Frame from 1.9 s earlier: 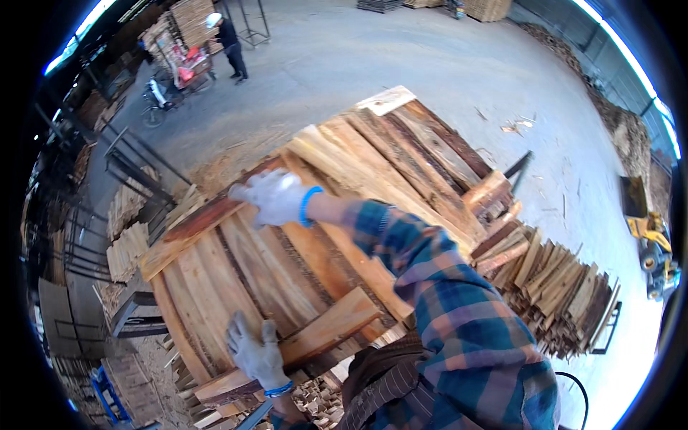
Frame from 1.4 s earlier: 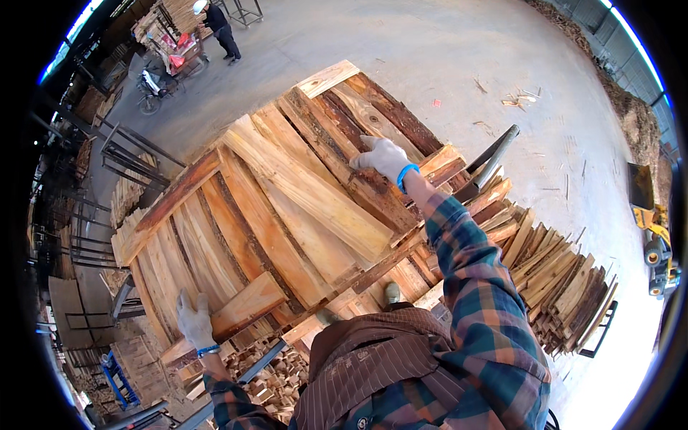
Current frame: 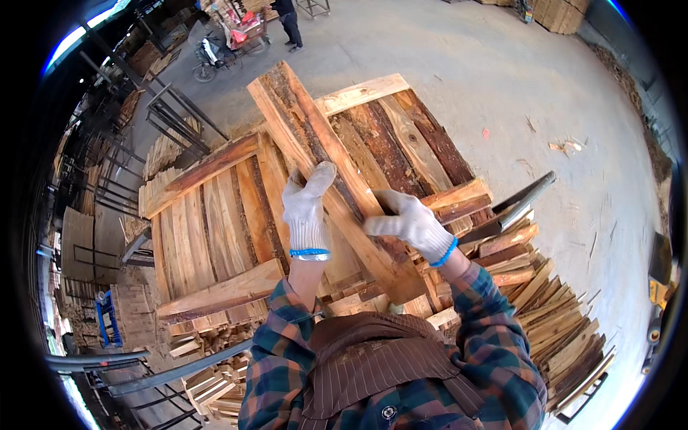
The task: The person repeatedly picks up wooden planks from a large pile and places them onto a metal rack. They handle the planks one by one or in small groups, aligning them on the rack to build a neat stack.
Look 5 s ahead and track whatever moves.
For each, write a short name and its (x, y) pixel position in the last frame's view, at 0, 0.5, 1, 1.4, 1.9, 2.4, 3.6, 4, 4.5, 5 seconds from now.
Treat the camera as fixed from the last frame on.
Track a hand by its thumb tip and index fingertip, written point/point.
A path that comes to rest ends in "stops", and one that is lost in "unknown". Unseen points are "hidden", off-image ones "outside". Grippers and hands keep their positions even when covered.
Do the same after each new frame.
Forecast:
bark-streaked wooden plank: (335, 183) (343, 183) (347, 181) (352, 209) (390, 162) (374, 169) (369, 174) stops
left hand: (324, 165)/(313, 160) (340, 180)/(319, 166) (327, 177)/(330, 177) (295, 140)/(297, 147) (278, 178)/(256, 178) (300, 203)/(286, 193) (299, 227)/(313, 208) (446, 303)/(442, 288) (466, 259)/(453, 257) (450, 270)/(443, 275)
right hand: (367, 224)/(373, 203) (370, 227)/(371, 214) (350, 174)/(359, 157) (339, 216)/(374, 200) (370, 117)/(385, 94) (359, 143)/(367, 132) (468, 279)/(481, 264) (444, 369)/(439, 369) (479, 316)/(474, 318) (483, 294)/(472, 304)

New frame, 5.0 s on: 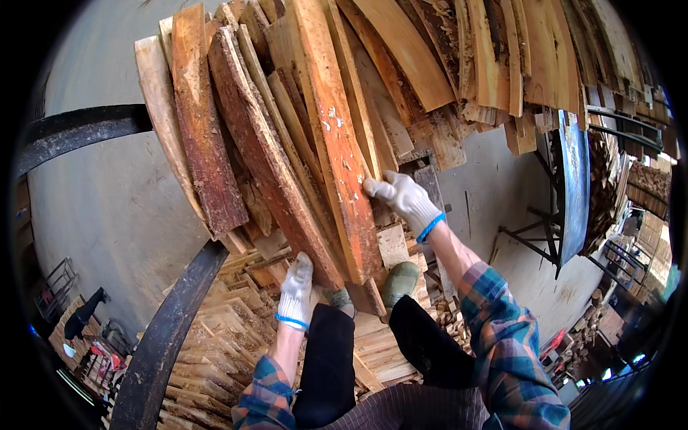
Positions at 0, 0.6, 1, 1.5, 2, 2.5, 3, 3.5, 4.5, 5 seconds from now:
bundle of reddish and orange planks: (306, 161) (335, 215) (340, 246) hidden hidden hidden hidden hidden outside hidden
orange plank with white flecks: (339, 140) (380, 184) (391, 222) hidden hidden hidden hidden hidden outside outside
dark red bark plank: (269, 161) (290, 228) (307, 257) outside hidden hidden hidden hidden outside hidden
left hand: (292, 251)/(304, 254) (323, 326)/(328, 305) (277, 270)/(311, 248) unknown
right hand: (361, 182)/(382, 188) (420, 227)/(410, 230) (406, 204)/(383, 208) (523, 388)/(468, 345) unknown

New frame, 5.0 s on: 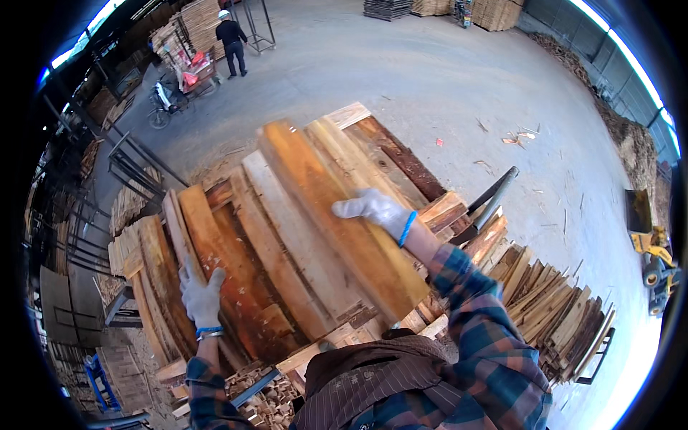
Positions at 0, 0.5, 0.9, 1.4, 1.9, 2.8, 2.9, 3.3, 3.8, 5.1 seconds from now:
golden orange plank: (342, 220) (398, 168) (401, 163) (407, 159) stops
pale pinkish plank: hidden hidden hidden (386, 181) (369, 153) (312, 141) (309, 146) (306, 139) stops
brown bark-edged plank: (181, 236) (181, 236) (181, 236) (181, 236) (181, 236) (181, 236) (181, 236) (181, 236) (181, 236) (326, 219)
orange plank with white flecks: (231, 274) (231, 274) (231, 274) (231, 274) (231, 274) (231, 274) (231, 274) (231, 274) (240, 269) (251, 268)
yellow-brown plank: (163, 279) (163, 279) (163, 279) (163, 279) (163, 279) (163, 279) (163, 279) (163, 279) (173, 293) (184, 305)
left hand: (220, 272)/(185, 257) (215, 272)/(186, 259) (215, 272)/(187, 260) (214, 275)/(187, 264) (223, 269)/(192, 258) (223, 275)/(191, 262) (223, 278)/(191, 264) (228, 270)/(193, 260) (186, 280)/(182, 263) (170, 298)/(155, 294)
right hand: (335, 208)/(333, 208) (393, 172)/(394, 166) (386, 171)/(390, 139) (402, 158)/(398, 143) (370, 170)/(359, 144) (321, 146)/(291, 145) (313, 148)/(285, 149) (325, 136)/(295, 137) (211, 259)/(220, 216) (381, 238)/(337, 212)

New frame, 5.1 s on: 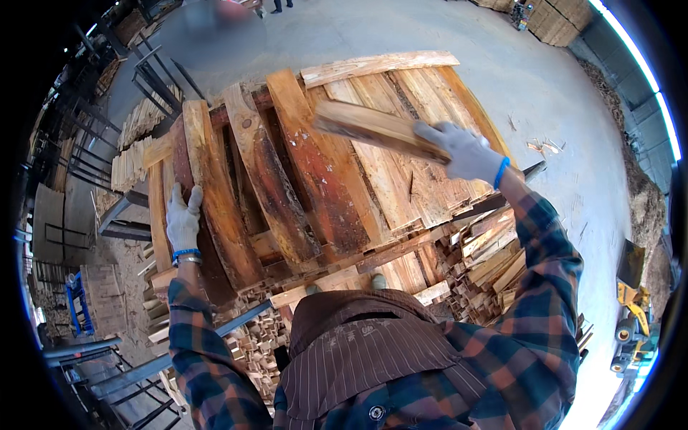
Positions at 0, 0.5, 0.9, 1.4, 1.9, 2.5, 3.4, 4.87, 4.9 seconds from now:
brown bark-edged plank: (403, 134) (437, 181) (431, 179) (442, 171) stops
orange plank with white flecks: (317, 161) (317, 161) (317, 161) (311, 155) (315, 154) (302, 155) (267, 174) hidden hidden
yellow-brown plank: (218, 199) (218, 199) (218, 199) (218, 199) (222, 193) (241, 188) (241, 188) hidden hidden
dark red bark plank: (191, 210) (186, 196) (172, 206) (194, 209) (180, 210) (185, 222) (165, 218) hidden hidden
left hand: (198, 188)/(176, 186) (189, 183)/(175, 177) (176, 211)/(168, 200) (180, 199)/(178, 193) (217, 190)/(190, 172) (182, 210)/(169, 212) (162, 213)/(160, 216) (462, 251)/(452, 241) (471, 255)/(457, 244)
right hand: (449, 165)/(417, 130) (461, 183)/(422, 180) (437, 189)/(409, 169) (318, 148)/(334, 122) (322, 144)/(340, 126) (315, 140)/(326, 125) (289, 161)/(296, 148) (464, 304)/(459, 306) (465, 308)/(459, 311)

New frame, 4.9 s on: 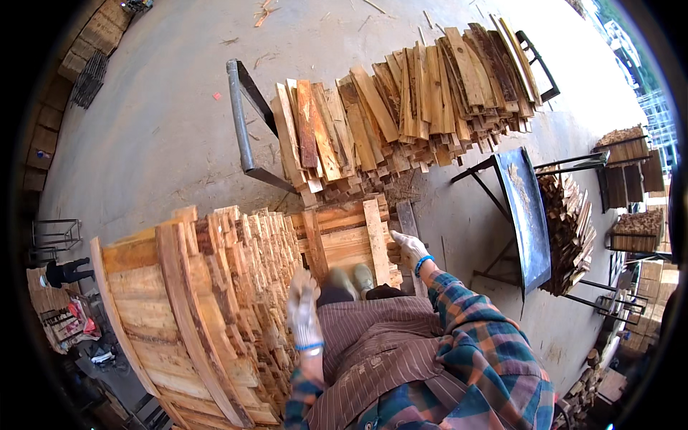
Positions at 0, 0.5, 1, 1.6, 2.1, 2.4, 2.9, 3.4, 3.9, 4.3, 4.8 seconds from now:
bundle of tan and bark-covered planks: (308, 131) (308, 131) (312, 140) (308, 141) (311, 138) (313, 140) (325, 172) (332, 175) (342, 180) (359, 140) (151, 220)
left hand: (304, 287)/(295, 270) (291, 154)/(279, 165) (274, 162)/(279, 166) (274, 158)/(282, 162) (283, 150)/(285, 157) (296, 150)/(288, 160) (313, 218)/(315, 222) (310, 204)/(315, 214) (316, 200)/(329, 209) (329, 178)/(321, 172) (160, 285)/(134, 287)
right hand: (392, 231)/(394, 240) (386, 196)/(381, 201) (353, 174)/(348, 183) (327, 177)/(328, 189) (335, 162)/(332, 174) (340, 158)/(336, 175) (365, 205)/(367, 210) (368, 184)/(363, 194) (387, 188)/(377, 196) (421, 163)/(403, 171) (203, 120)/(195, 154)

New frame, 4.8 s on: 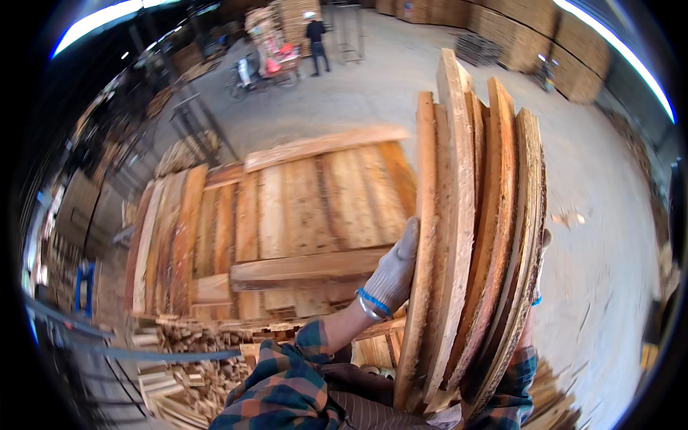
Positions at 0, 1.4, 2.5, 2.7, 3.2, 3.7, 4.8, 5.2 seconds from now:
bundle of tan and bark-covered planks: (473, 247) (337, 207) stops
smooth peach plank: (417, 253) (229, 234) (199, 245) (191, 244) (175, 240) stops
pale plank with dark bark edge: (521, 263) (401, 203) (302, 232) (296, 233) (275, 235) (263, 225) (248, 220) (248, 220)
narrow tan plank: hidden hidden hidden hidden hidden hidden (163, 329) (171, 277)
left hand: (425, 255)/(416, 218) (248, 201)/(228, 188) (223, 226)/(210, 207) (212, 224)/(203, 206) (191, 237)/(182, 221) (192, 235)/(182, 219) (143, 322)/(159, 313) (152, 301)/(157, 295)
right hand: (534, 287)/(509, 278) (398, 136)/(401, 142) (298, 187)/(313, 184) (292, 186)/(308, 183) (269, 189)/(284, 192) (249, 211)/(275, 178) (206, 358)/(186, 320) (199, 295)/(180, 272)

